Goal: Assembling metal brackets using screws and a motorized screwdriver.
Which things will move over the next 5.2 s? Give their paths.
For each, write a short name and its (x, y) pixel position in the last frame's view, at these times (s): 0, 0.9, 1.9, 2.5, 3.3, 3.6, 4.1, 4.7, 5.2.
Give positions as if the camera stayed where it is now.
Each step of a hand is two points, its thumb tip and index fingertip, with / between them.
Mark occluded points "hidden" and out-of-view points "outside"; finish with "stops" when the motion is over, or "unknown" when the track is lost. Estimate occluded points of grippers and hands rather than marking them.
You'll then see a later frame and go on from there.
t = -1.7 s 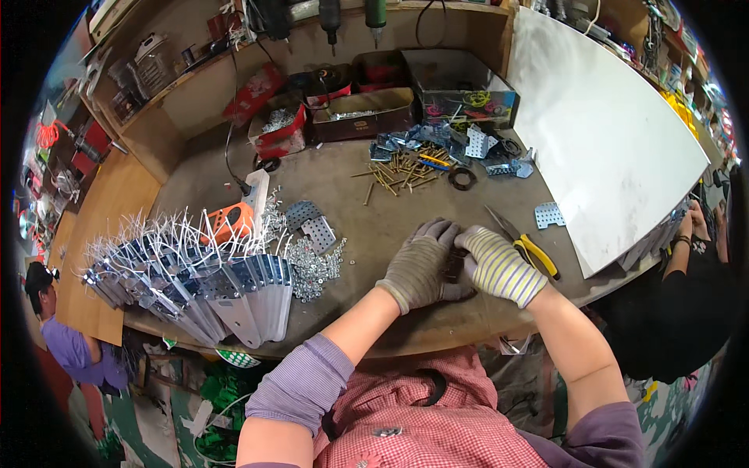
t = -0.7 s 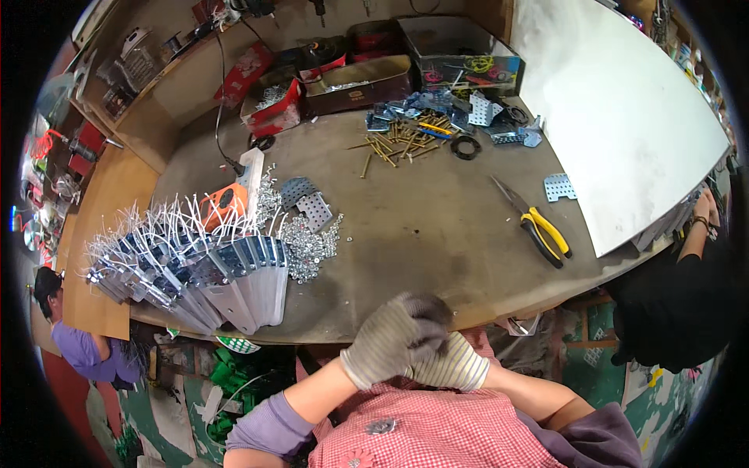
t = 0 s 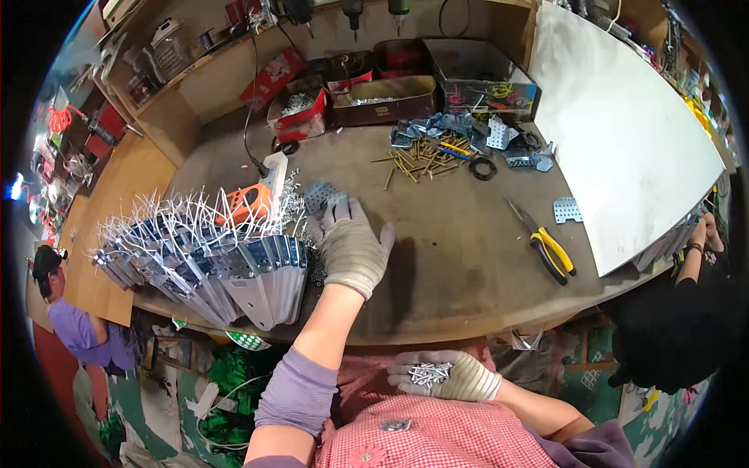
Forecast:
handful of silver screws: (428, 374) (418, 220) hidden hidden hidden hidden hidden hidden hidden
perforated metal plate: (316, 228) (423, 170) stops
small stack of wired metal brackets: (279, 281) (279, 281) (279, 281) (274, 287) (286, 257) (385, 191) (425, 189) (412, 185) (412, 185)
pile of small silver nuts: (315, 264) (315, 264) (315, 264) (315, 264) (315, 264) (315, 264) (315, 264) (315, 264) (334, 270)
left hand: (389, 229)/(355, 200) (393, 337)/(394, 303) (278, 363)/(280, 351) (290, 331)/(299, 322) (284, 315)/(305, 309) (389, 263)/(394, 253) (438, 253)/(417, 236) (387, 302)/(386, 289) (313, 379)/(314, 365)
right hand: (431, 354)/(399, 360) (418, 194)/(396, 186) (306, 359)/(317, 343) (281, 325)/(312, 297) (295, 322)/(321, 283) (405, 265)/(413, 244) (452, 253)/(451, 240) (435, 314)/(428, 312) (321, 262)/(328, 239)

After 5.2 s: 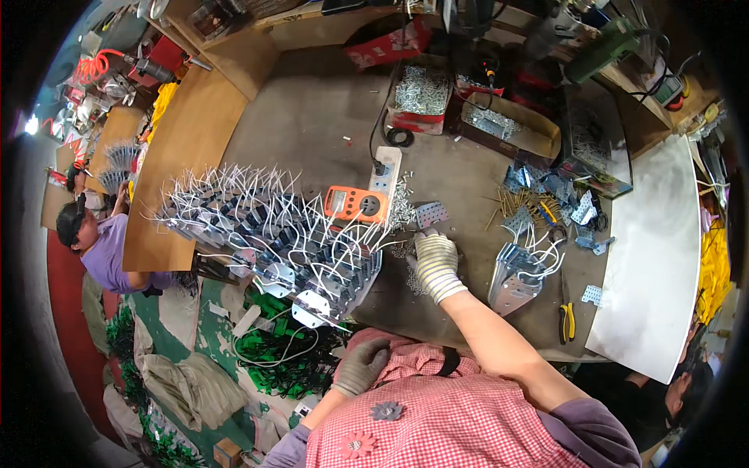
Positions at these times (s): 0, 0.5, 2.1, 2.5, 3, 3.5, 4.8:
stack of wired metal brackets: hidden (353, 289) (364, 298) (362, 293) (405, 279) (207, 121) (222, 149)
left hand: (388, 355)/(388, 342) (354, 347)/(357, 338) (358, 323)/(365, 310) (363, 304)/(372, 291) (344, 277)/(340, 214) (180, 119)/(213, 113) (197, 176)/(197, 156)
right hand: (409, 258)/(419, 240) (417, 258)/(424, 242) (388, 283)/(352, 284) (381, 296)/(357, 282) (382, 345)/(367, 324) (188, 154)/(200, 135) (214, 177)/(229, 162)

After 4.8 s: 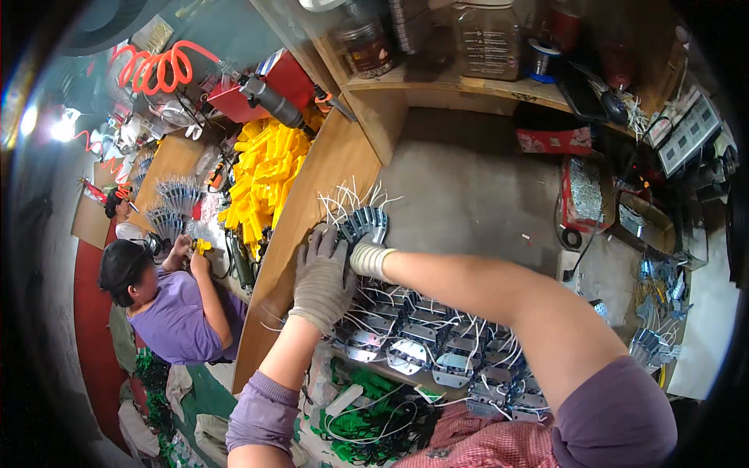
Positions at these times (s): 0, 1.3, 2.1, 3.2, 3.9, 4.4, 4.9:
stack of wired metal brackets: (360, 228) (345, 241) stops
stack of wired metal brackets: hidden (498, 381) (498, 257) (380, 239) (387, 237) stops
stack of wired metal brackets: hidden (491, 373) (491, 373) (491, 373) (491, 373) (472, 366) (487, 370)
left hand: (349, 271)/(343, 242) (489, 381)/(497, 368) (459, 245)/(489, 238) (363, 269)/(379, 261) (421, 420)/(431, 410) (471, 378)/(473, 365) (469, 359)/(486, 347)
right hand: (337, 256)/(351, 237) (506, 411)/(526, 353) (505, 319)/(480, 264) (350, 265)/(401, 224) (527, 300)/(533, 246) (466, 407)/(507, 343) (484, 403)/(507, 348)

